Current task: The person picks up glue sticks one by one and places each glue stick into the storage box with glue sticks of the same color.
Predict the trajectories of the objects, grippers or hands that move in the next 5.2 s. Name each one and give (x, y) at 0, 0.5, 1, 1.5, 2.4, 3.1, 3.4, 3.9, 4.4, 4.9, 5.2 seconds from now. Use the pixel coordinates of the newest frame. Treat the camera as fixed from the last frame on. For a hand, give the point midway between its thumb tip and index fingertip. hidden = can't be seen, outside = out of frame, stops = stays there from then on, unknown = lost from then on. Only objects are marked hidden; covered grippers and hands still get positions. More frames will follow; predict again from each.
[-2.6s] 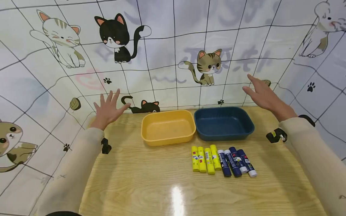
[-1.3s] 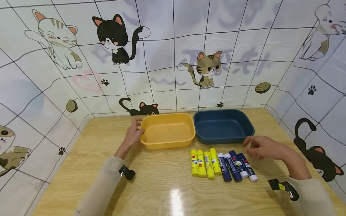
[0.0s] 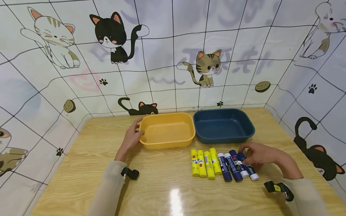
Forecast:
navy glue stick with white base: (249, 167) (251, 163) (255, 157) (256, 150) (254, 139) (251, 134) (250, 131) (248, 125) (247, 121) (243, 119) (242, 119)
right hand: (243, 159) (247, 156) (250, 150) (250, 141) (250, 130) (246, 126) (246, 123) (243, 117) (242, 115) (238, 113) (237, 114)

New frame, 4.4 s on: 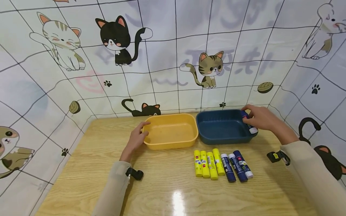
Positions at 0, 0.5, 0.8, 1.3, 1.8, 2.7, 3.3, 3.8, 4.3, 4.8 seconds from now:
navy glue stick with white base: (249, 122) (246, 120) (245, 120) (243, 123) (242, 127) stops
right hand: (244, 115) (241, 114) (240, 115) (238, 118) (238, 121) (239, 121) (239, 118) (238, 125) (238, 140) (241, 151)

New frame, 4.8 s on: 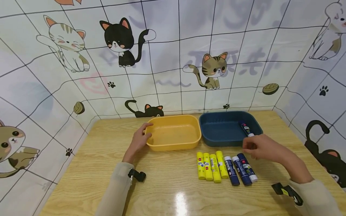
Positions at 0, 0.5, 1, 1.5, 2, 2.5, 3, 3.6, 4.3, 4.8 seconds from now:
navy glue stick with white base: (247, 167) (247, 167) (247, 167) (250, 165) (251, 164) (254, 165) (255, 161) (254, 157) (252, 153) (250, 144)
right hand: (245, 153) (247, 160) (243, 160) (245, 161) (245, 160) (247, 160) (248, 157) (247, 152) (245, 147) (243, 139)

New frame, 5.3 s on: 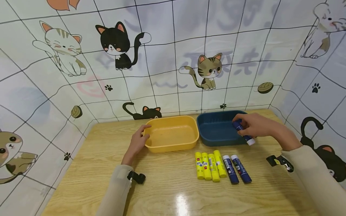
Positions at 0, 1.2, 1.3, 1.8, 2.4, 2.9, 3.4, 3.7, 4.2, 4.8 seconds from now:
navy glue stick with white base: (244, 132) (238, 122) (238, 123) (238, 125) (238, 128) stops
right hand: (237, 129) (234, 119) (234, 119) (234, 121) (234, 122) (235, 121) (233, 121) (231, 125) (233, 146) (235, 156)

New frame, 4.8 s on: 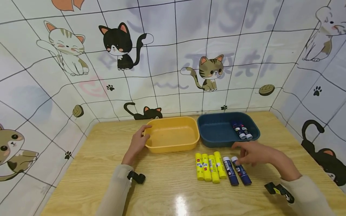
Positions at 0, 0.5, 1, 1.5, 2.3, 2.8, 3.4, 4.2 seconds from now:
navy glue stick with white base: (241, 170) (241, 170) (242, 171) (247, 169) (250, 169) (249, 165) (249, 160) (244, 150)
right hand: (235, 158) (234, 160) (236, 161) (242, 159) (243, 162) (243, 161) (243, 154) (238, 145)

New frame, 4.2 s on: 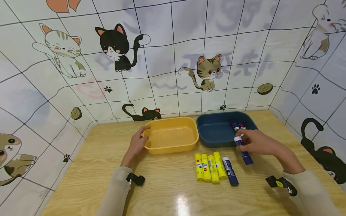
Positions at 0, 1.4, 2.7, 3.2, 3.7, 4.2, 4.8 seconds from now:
navy glue stick with white base: (243, 150) (235, 126) (232, 128) stops
right hand: (238, 145) (229, 120) (230, 124) stops

